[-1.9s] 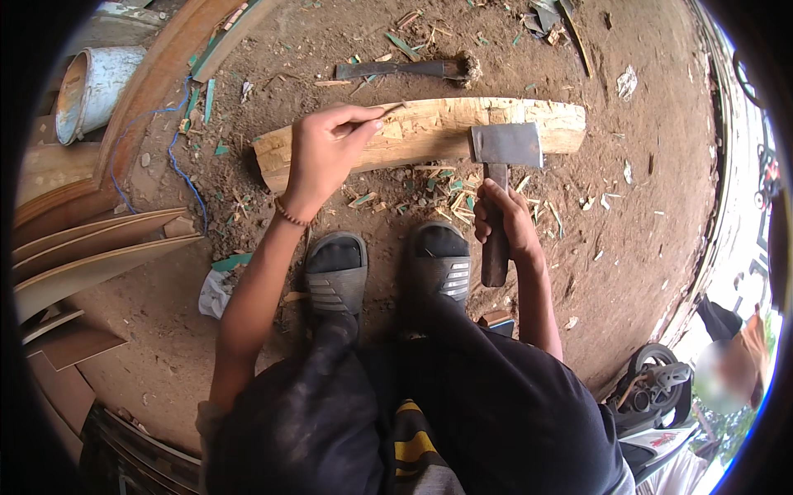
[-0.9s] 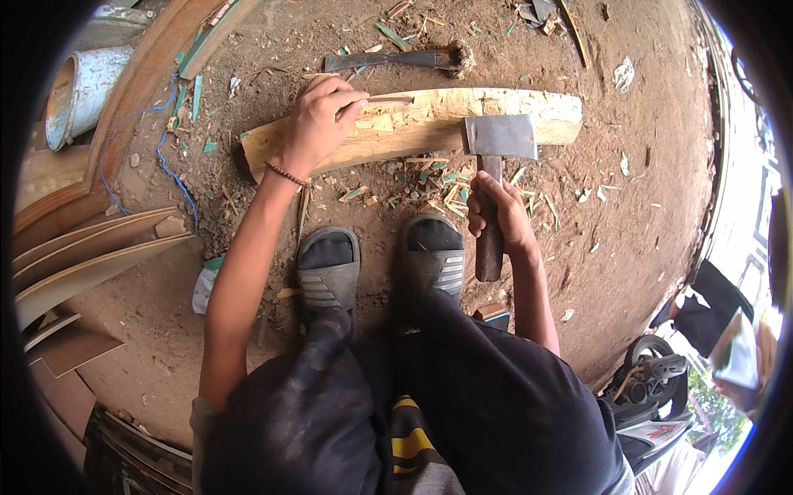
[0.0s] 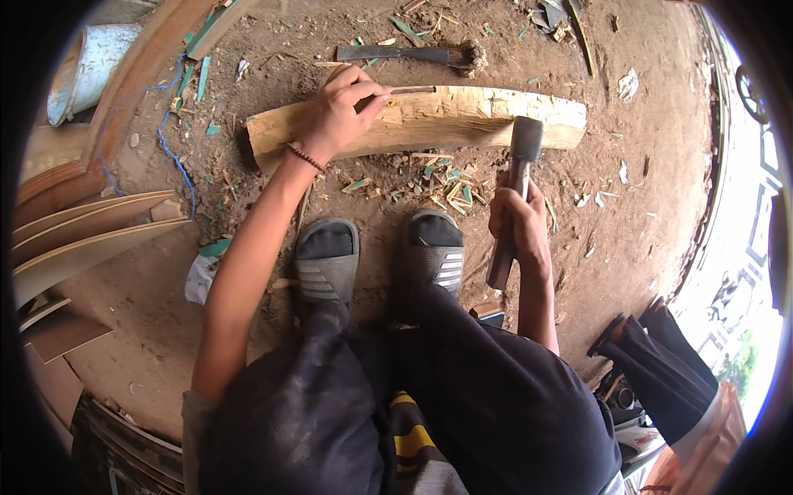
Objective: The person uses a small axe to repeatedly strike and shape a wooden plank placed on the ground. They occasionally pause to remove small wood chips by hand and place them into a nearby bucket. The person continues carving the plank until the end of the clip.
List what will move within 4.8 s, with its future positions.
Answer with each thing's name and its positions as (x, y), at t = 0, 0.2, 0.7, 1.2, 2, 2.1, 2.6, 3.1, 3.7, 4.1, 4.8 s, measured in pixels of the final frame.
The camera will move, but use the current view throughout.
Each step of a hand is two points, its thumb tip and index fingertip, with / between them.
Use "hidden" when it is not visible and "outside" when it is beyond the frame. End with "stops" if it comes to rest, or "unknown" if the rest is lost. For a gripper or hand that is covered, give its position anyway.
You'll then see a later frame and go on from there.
small axe with wooden handle: (519, 173) (523, 170) (471, 127) (502, 137) (478, 117) (449, 113) (444, 118) (463, 106) (456, 107) (470, 105) (528, 149)
long rusty nail: (404, 92) (405, 91) (405, 91) (407, 92) (407, 91) (404, 90) (400, 89) (406, 89) (405, 90) (407, 89) (399, 75)
right hand: (498, 187)/(498, 183) (506, 176)/(502, 181) (453, 123)/(453, 152) (485, 154)/(500, 151) (449, 139)/(453, 147) (425, 132)/(440, 143) (423, 144)/(435, 151) (427, 127)/(432, 152) (432, 127)/(434, 150) (442, 124)/(441, 154) (511, 153)/(505, 172)

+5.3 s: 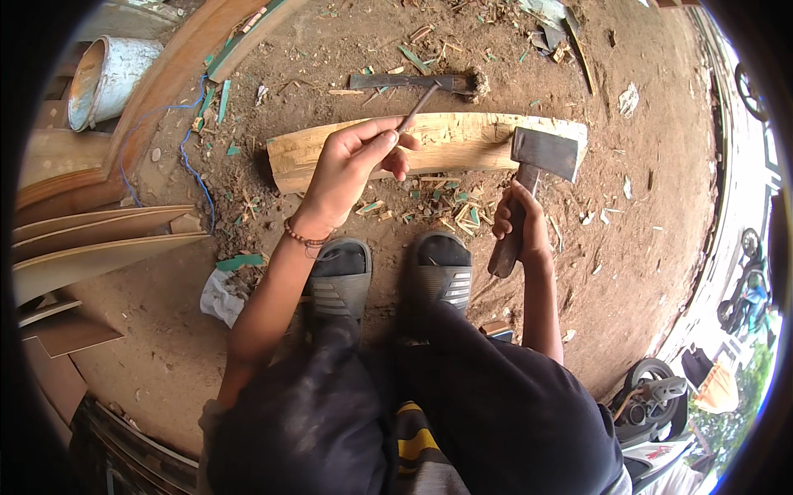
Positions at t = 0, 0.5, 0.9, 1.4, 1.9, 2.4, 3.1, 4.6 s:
small axe with wooden handle: (528, 177) (527, 177) (526, 178) (526, 178) (527, 178) (529, 177) (524, 136) (490, 145)
long rusty nail: (411, 115) (402, 141) (392, 142) (379, 107) hidden hidden (415, 110) (427, 122)
left hand: (393, 134)/(409, 125) (396, 147)/(413, 131) (390, 161)/(398, 148) (400, 111)/(380, 137) (407, 78)/(380, 112) (416, 89)/(393, 125) (438, 103)/(414, 134) (447, 135)/(435, 132)
right hand: (516, 181)/(506, 196) (516, 182)/(507, 196) (514, 183)/(507, 198) (515, 183)/(504, 199) (515, 184)/(507, 201) (517, 182)/(508, 198) (500, 176)/(504, 182) (469, 191)/(479, 203)

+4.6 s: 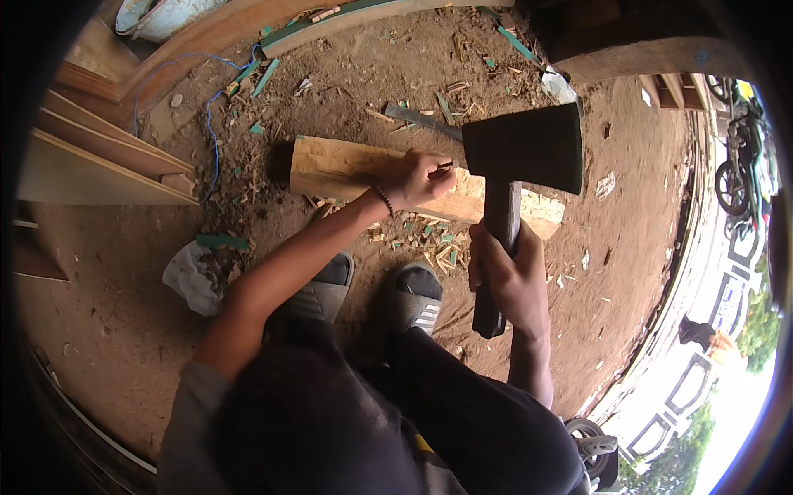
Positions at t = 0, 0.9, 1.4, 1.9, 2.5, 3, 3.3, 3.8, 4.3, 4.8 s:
small axe with wooden handle: (504, 200) (543, 195) (556, 185) (536, 189) (568, 163) (456, 217) (499, 220) (490, 234) (526, 276) (516, 295)
curved light wooden plank: (428, 189) (419, 185) (421, 182) (424, 182) (423, 183) (422, 185) (428, 188) (433, 191) (435, 192) (459, 158)
left hand: (453, 181)/(442, 176) (409, 188)/(387, 152) (410, 187)/(387, 152) (410, 188)/(388, 153) (410, 188)/(388, 151) (411, 192)/(389, 152) (407, 192)/(388, 152) (387, 215)/(413, 156) (365, 204)/(408, 156) (386, 146)/(383, 127)
right hand: (479, 232)/(482, 243) (506, 226)/(505, 241) (521, 226)/(518, 232) (507, 221)/(506, 238) (537, 198)/(532, 206) (449, 244)/(456, 250) (481, 237)/(481, 246) (473, 242)/(468, 249) (510, 283)/(507, 285) (503, 297)/(499, 299)

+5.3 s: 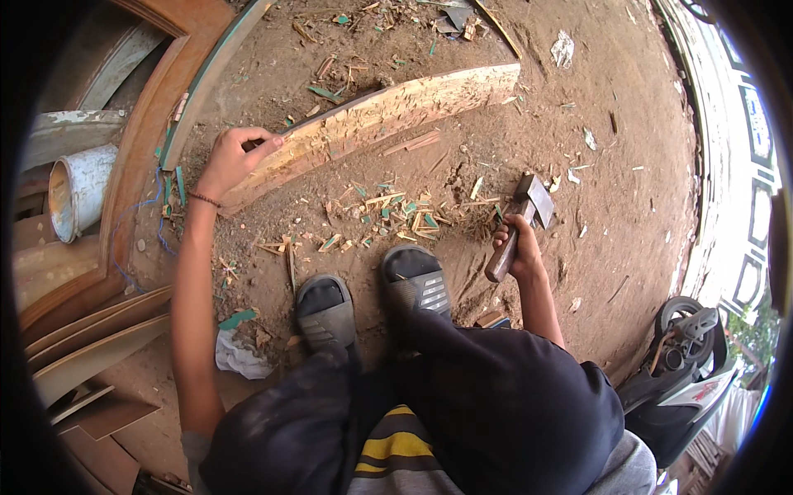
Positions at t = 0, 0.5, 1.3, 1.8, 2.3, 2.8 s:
curved light wooden plank: (369, 121) (366, 120) (390, 122) (389, 118) (397, 129) (401, 162)
left hand: (280, 144)/(272, 146) (281, 138)/(272, 143) (282, 172)/(279, 150) (279, 174)/(274, 152) (288, 200)/(279, 167) (268, 182)/(269, 172)
right hand: (508, 214)/(506, 220) (506, 211)/(506, 220) (497, 211)/(494, 217) stops

